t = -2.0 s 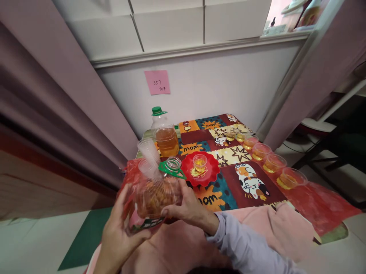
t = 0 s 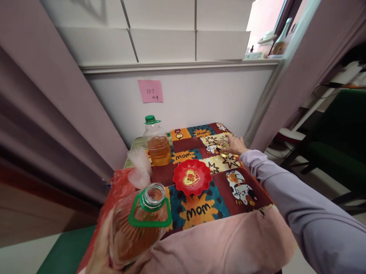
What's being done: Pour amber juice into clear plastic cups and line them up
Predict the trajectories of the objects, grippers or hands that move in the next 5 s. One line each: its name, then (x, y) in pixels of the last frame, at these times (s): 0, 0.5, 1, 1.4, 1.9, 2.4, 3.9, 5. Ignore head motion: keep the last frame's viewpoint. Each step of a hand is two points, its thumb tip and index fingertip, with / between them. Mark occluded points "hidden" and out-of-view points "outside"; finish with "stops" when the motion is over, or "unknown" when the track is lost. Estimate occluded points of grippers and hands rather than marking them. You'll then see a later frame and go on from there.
open juice bottle with pink label: (139, 227) (137, 230) (135, 233) (140, 238) (138, 239) (136, 239) (136, 228) (145, 219)
small clear plastic cup: (224, 142) (226, 144) (227, 144) (227, 150) stops
small clear plastic cup: hidden hidden hidden hidden (139, 180) (140, 179) (193, 171) (193, 174)
right hand: (222, 149)/(224, 138) (223, 148)/(229, 138) (222, 147)/(230, 137) (176, 169)/(174, 165) (141, 185)/(141, 186) (142, 184)/(143, 183) (196, 173)/(195, 176) (190, 178)/(195, 160)

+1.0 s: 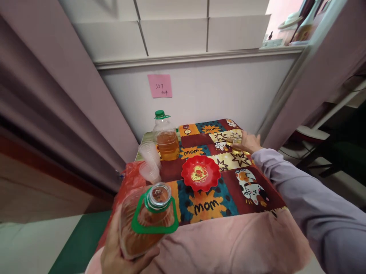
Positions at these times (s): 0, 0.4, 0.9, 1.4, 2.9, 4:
open juice bottle with pink label: (145, 221) (150, 226) (148, 228) (147, 227) (146, 216) (154, 209)
small clear plastic cup: hidden hidden (149, 173) (149, 172) (201, 167) (201, 169)
left hand: (154, 237)/(120, 205) (157, 245)/(115, 213) (157, 248)/(116, 216) (157, 251)/(117, 215) (157, 240)/(118, 207) (162, 233)/(126, 199)
right hand: (231, 143)/(240, 134) (184, 164)/(183, 160) (151, 177)/(151, 178) (152, 177)/(152, 175) (204, 168)/(203, 171) (198, 174)/(204, 156)

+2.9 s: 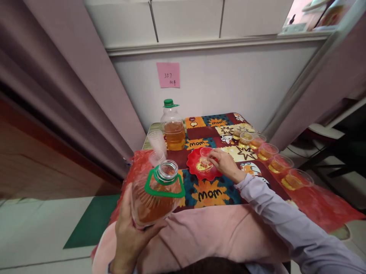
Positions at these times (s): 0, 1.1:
open juice bottle with pink label: (154, 196) (162, 191)
left hand: (164, 217)/(129, 186) (169, 212)/(136, 179)
right hand: (209, 159)/(208, 161) (203, 163)/(210, 146)

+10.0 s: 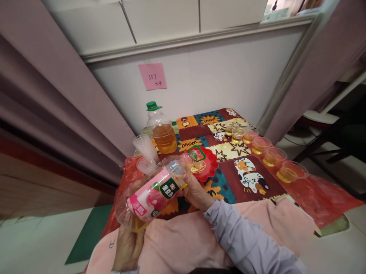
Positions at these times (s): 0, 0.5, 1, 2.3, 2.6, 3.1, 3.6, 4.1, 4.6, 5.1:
open juice bottle with pink label: (154, 193) (154, 193) (154, 193) (155, 193) (155, 193) (155, 193) (156, 194) (150, 200) (134, 203) (132, 213)
right hand: (183, 173)/(176, 164) (183, 173)/(176, 164) (182, 173)/(176, 165) (183, 173)/(177, 165) (183, 173)/(177, 165) (183, 173)/(178, 165) (179, 178)/(178, 163) (154, 213)/(163, 173) (159, 214)/(163, 167) (196, 165)/(196, 149)

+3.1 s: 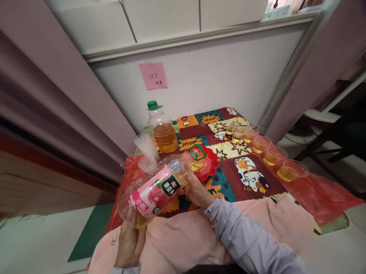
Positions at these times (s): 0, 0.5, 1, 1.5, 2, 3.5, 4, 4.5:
open juice bottle with pink label: (156, 191) (157, 192) (151, 198) (136, 201) (133, 210) (140, 214) (138, 215) (138, 217)
small clear plastic cup: (198, 161) (198, 161) (198, 161) (198, 161) (198, 159) (243, 142) stops
left hand: (138, 205)/(137, 198) (127, 207)/(135, 193) (113, 215)/(117, 198) (138, 223)/(124, 204) (139, 234)/(120, 211) (146, 231)/(123, 200) (146, 232)/(124, 202) unknown
right hand: (183, 171)/(178, 164) (180, 176)/(179, 162) (155, 210)/(164, 171) (160, 211)/(164, 165) (197, 164)/(197, 148) (239, 142)/(243, 132) (240, 141)/(247, 133) (213, 146)/(214, 145)

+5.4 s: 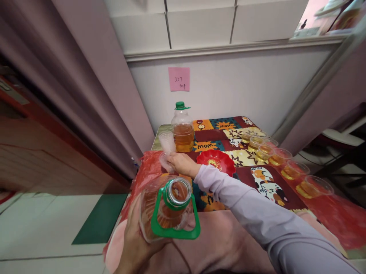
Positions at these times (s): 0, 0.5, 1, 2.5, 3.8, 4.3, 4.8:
open juice bottle with pink label: (165, 208) (166, 210) hidden (184, 184) (182, 188) (182, 187) (179, 189)
small clear plastic cup: (167, 160) (168, 159) (199, 147) (219, 160) stops
right hand: (169, 165)/(168, 165) (169, 163)/(169, 163) (202, 152)/(198, 152) (199, 206)/(189, 163) (203, 202)/(196, 162) (203, 191)/(197, 161) (200, 184)/(197, 163)

